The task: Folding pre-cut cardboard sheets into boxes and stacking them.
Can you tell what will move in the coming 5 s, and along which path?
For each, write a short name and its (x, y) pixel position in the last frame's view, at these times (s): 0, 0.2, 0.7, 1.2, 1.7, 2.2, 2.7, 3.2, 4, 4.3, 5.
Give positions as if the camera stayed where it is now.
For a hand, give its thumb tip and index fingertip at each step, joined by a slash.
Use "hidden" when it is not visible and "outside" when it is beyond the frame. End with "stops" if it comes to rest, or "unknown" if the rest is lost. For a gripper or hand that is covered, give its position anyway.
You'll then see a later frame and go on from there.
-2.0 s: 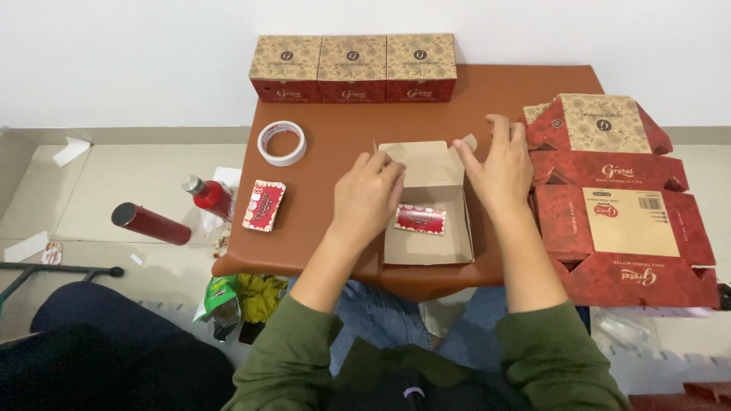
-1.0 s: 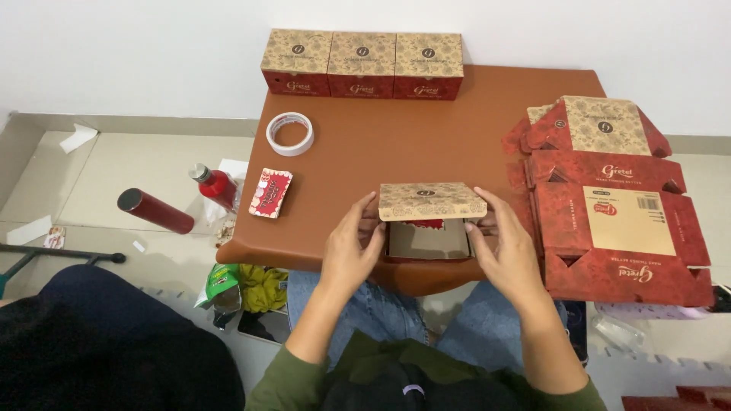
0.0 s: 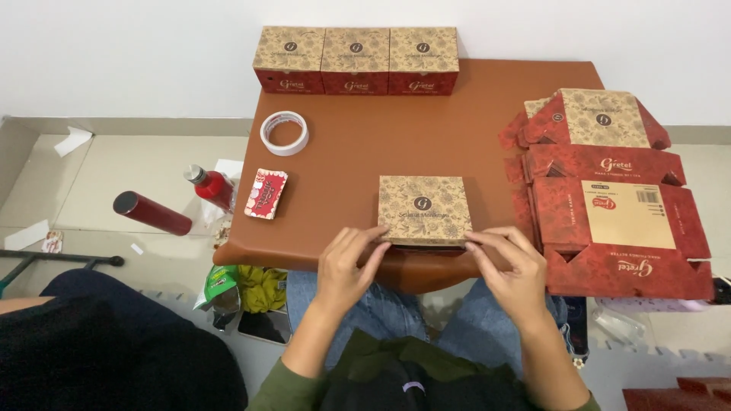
red and tan cardboard box: (424, 212) (424, 211) (422, 214) (433, 194) (512, 66) (495, 61) stops
left hand: (389, 246)/(388, 230) (388, 245)/(389, 236) (383, 248)/(385, 243) (387, 237)/(389, 213) (390, 226)/(392, 198) (394, 222)/(390, 193) (395, 222)/(390, 197) (445, 229)/(444, 198) (549, 249)/(537, 192) (546, 244)/(536, 192) (548, 255)/(534, 193)
right hand: (467, 245)/(465, 235) (469, 247)/(466, 244) (463, 251)/(459, 248) (477, 230)/(477, 233) (547, 96)/(552, 89) (533, 81)/(529, 80) (523, 89)/(542, 52) (587, 278)/(608, 243) (549, 276)/(563, 248) (537, 273)/(561, 246) (563, 278)/(588, 247)

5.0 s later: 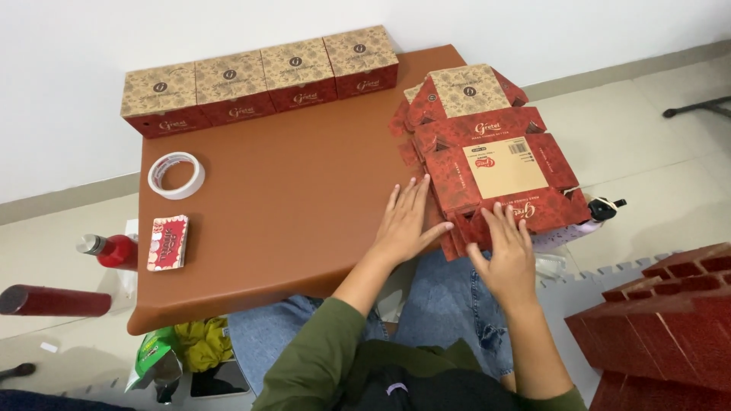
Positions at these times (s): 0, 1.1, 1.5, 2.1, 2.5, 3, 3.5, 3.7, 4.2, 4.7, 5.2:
red and tan pre-cut cardboard box sheet: (497, 152) (337, 213) (303, 205) (306, 189) (310, 193) (308, 223) (317, 220) (316, 219) (316, 220) (326, 214) (318, 210)
left hand: (450, 229)/(426, 177) (304, 309)/(316, 286) (259, 276)/(256, 274) (297, 267)/(295, 238) (310, 286)/(291, 237) (261, 292)/(263, 285) (268, 243)/(245, 230) (257, 241)/(243, 230) (257, 243)/(243, 229) (277, 165)/(278, 162) (338, 230)/(317, 201)
right hand: (472, 245)/(482, 211) (411, 262)/(429, 220) (354, 284)/(346, 250) (336, 273)/(337, 232) (361, 261)/(367, 212) (408, 256)/(394, 243) (377, 215)/(378, 185) (330, 231)/(336, 201) (310, 235)/(306, 205) (353, 259)/(349, 236) (339, 258)/(354, 213)

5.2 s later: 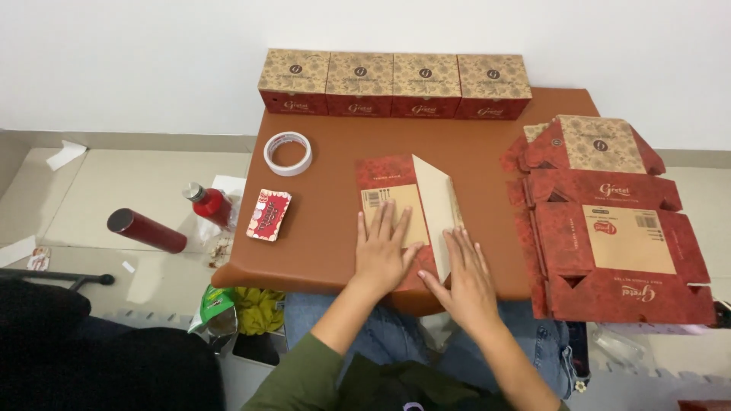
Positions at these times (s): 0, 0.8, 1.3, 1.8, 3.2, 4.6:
red and tan pre-cut cardboard box sheet: (409, 219) (403, 223) (408, 232) (395, 229) (389, 226) (411, 187)
left hand: (423, 245)/(408, 210) (418, 249)/(408, 214) (436, 262)/(421, 241) (359, 264)/(356, 228) (365, 255)/(369, 221) (381, 259)/(389, 260)
right hand: (419, 273)/(446, 233) (438, 239)/(445, 213) (465, 252)/(473, 237) (452, 230)/(469, 201) (392, 283)/(408, 231) (466, 252)/(459, 256)

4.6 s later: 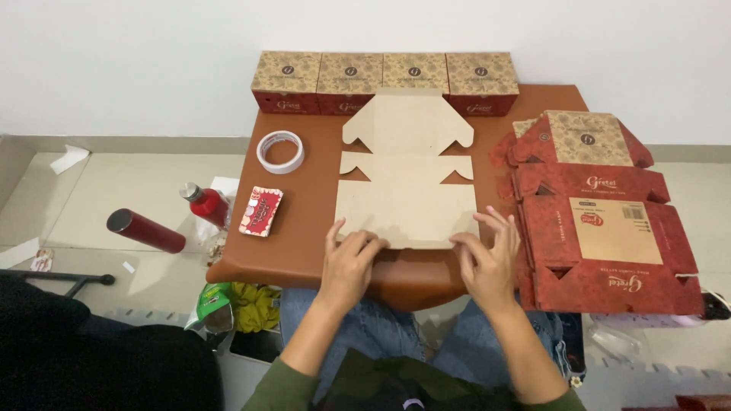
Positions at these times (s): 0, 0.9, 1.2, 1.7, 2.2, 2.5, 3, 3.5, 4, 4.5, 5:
left hand: (377, 245)/(384, 245) (382, 271)/(388, 263) (375, 260)/(384, 243) (387, 262)/(379, 240) (386, 252)/(372, 241) (386, 261)/(375, 241) (387, 263)/(383, 242) (389, 265)/(371, 230) (391, 251)/(397, 224) (394, 201)/(385, 179) (395, 185)/(388, 159)
right hand: (461, 238)/(454, 242) (444, 262)/(440, 264) (444, 261)/(437, 262) (443, 259)/(437, 260) (434, 259)/(455, 240) (438, 261)/(451, 241) (440, 258)/(431, 239) (453, 218)/(428, 196) (447, 206)/(429, 189) (439, 199)/(431, 177) (440, 174)/(429, 153)

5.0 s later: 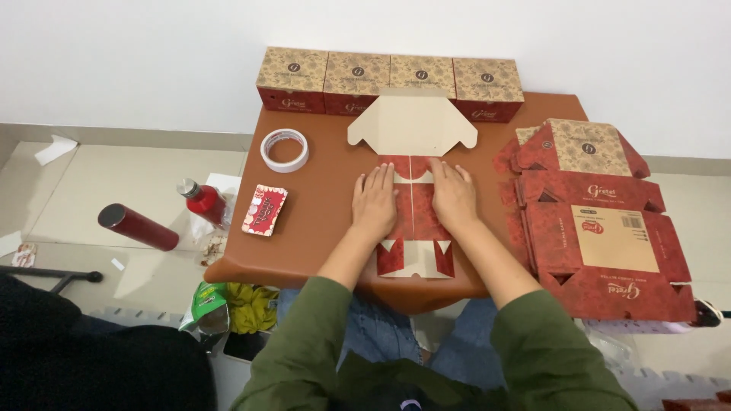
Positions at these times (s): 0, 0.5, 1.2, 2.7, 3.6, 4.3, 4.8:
red and tan pre-cut cardboard box sheet: (411, 183) (411, 188) (405, 232) (420, 210) (430, 214) (419, 206) (427, 209)
left hand: (396, 193)/(390, 166) (396, 183)/(398, 165) (393, 222)/(391, 202) (360, 183)/(340, 161) (449, 240)/(453, 237) (450, 239)/(455, 242) (409, 255)/(412, 263)
right hand: (442, 182)/(432, 162) (428, 183)/(425, 169) (425, 219)/(421, 201) (517, 243)/(505, 207) (489, 257)/(487, 252) (471, 256)/(464, 254) (533, 258)/(520, 251)

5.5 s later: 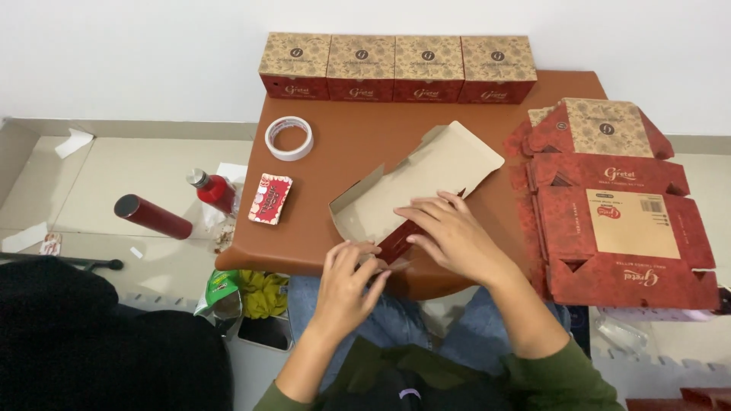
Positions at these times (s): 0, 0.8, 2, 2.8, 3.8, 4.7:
red and tan pre-cut cardboard box sheet: (413, 194) (416, 196) (409, 189) (434, 205) (436, 196) (417, 207)
left hand: (388, 274)/(384, 270) (392, 252)/(389, 239) (406, 260)/(399, 237) (416, 246)/(403, 241) (429, 250)/(418, 245) (274, 212)/(266, 199)
right hand: (409, 238)/(402, 215) (458, 218)/(439, 205) (443, 224)/(436, 231) (460, 264)/(459, 258) (443, 255)/(440, 254) (403, 274)/(394, 261)

